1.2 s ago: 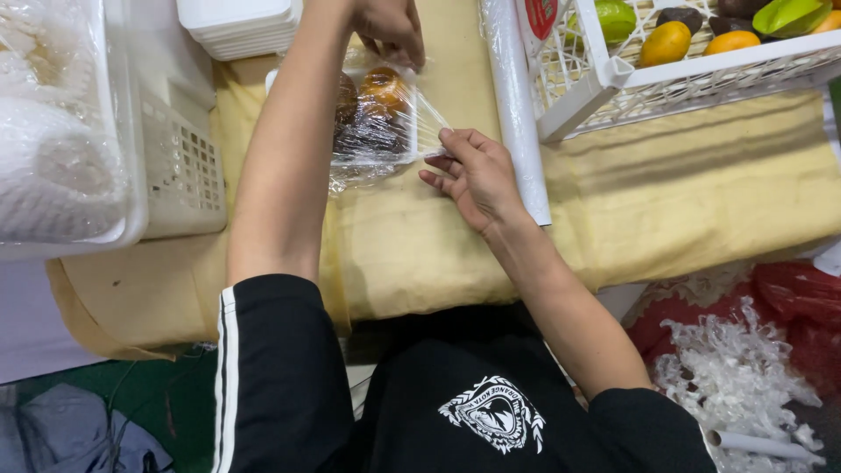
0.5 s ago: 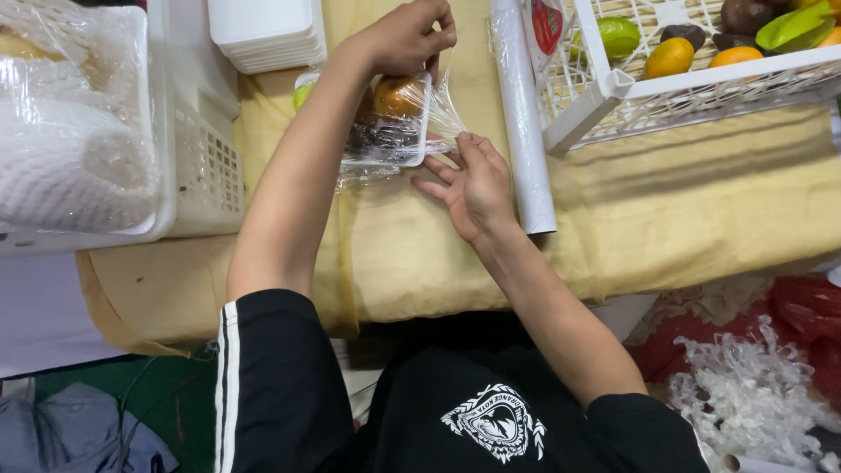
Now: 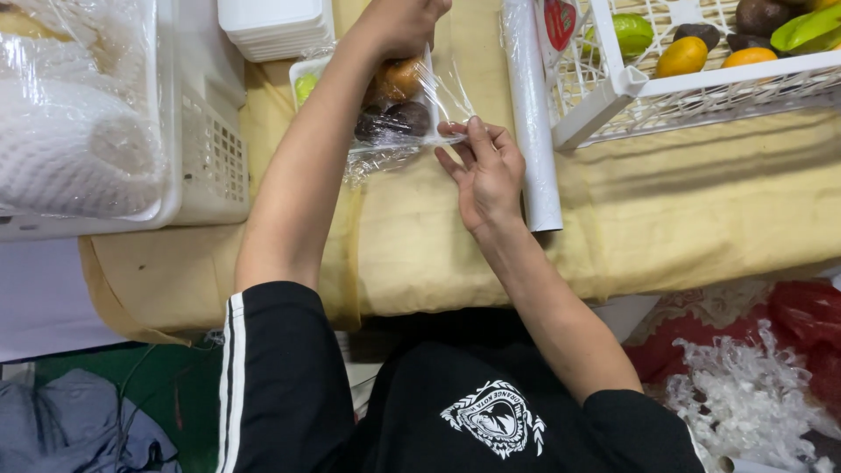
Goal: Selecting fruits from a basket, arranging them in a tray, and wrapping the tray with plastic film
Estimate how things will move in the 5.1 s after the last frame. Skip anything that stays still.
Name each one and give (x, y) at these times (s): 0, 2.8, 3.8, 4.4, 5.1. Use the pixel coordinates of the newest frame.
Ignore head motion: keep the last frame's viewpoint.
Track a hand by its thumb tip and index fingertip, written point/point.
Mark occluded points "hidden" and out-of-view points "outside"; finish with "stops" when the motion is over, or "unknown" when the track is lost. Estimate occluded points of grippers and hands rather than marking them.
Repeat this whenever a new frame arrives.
white tray of fruit wrapped in plastic film: (378, 100) (392, 105) (388, 111) (400, 113) (411, 110)
left hand: (424, 33)/(422, 25) (400, 44)/(410, 54) outside/(400, 50) (445, 46)/(396, 69) (385, 55)/(391, 66)
right hand: (473, 123)/(475, 134) (428, 114)/(469, 60) (437, 122)/(441, 94) (443, 119)/(447, 95) (459, 115)/(463, 87)

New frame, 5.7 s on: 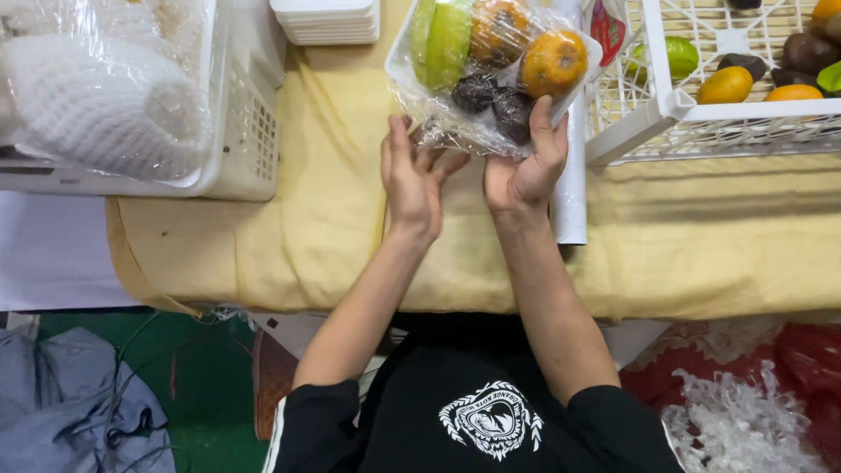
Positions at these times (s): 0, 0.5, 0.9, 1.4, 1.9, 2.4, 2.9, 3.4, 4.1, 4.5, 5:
white tray of fruit wrapped in plastic film: (491, 68) (474, 77) (494, 84) (506, 93) (482, 100) (469, 102) (467, 102) (505, 70) (450, 73) (452, 92) (459, 82)
left hand: (387, 115)/(405, 112) (412, 35)/(409, 56) (428, 34)/(423, 73) (420, 27)/(428, 64) (432, 51)/(471, 74) (421, 52)/(459, 62) (407, 41)/(446, 39) (423, 104)/(426, 63) (375, 117)/(396, 98) (392, 127)/(417, 120) (365, 126)/(386, 85)
right hand: (548, 92)/(553, 71) (564, 100)/(532, 67) (549, 73)/(505, 74) (570, 102)/(530, 79) (547, 92)/(496, 72) (527, 87)/(471, 80) (525, 83)/(463, 82) (567, 75)/(541, 41) (544, 51)/(485, 25) (545, 9)/outside (557, 12)/outside

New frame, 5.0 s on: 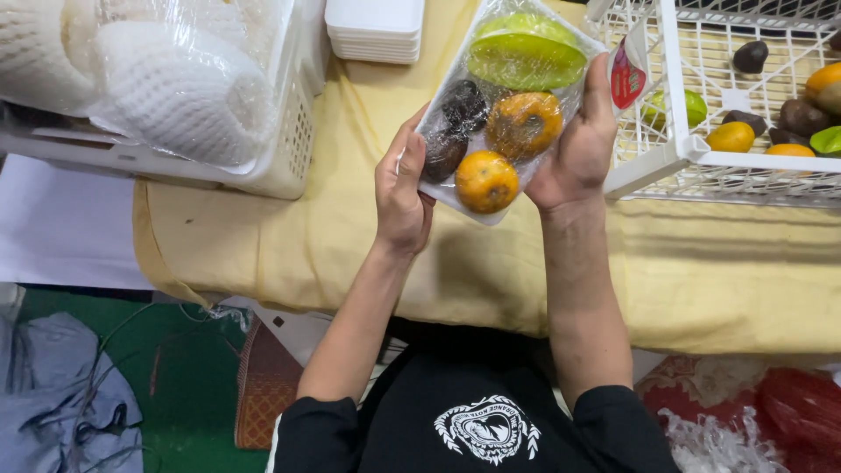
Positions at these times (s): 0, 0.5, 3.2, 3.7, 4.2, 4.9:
empty white foam tray: (374, 16) (374, 16) (374, 16) (374, 16) (402, 9) outside
left hand: (416, 137)/(434, 103) (414, 134)/(445, 113) (466, 105)/(479, 98) (465, 97)/(479, 94) (439, 80)/(453, 78) (370, 59)/(387, 61)

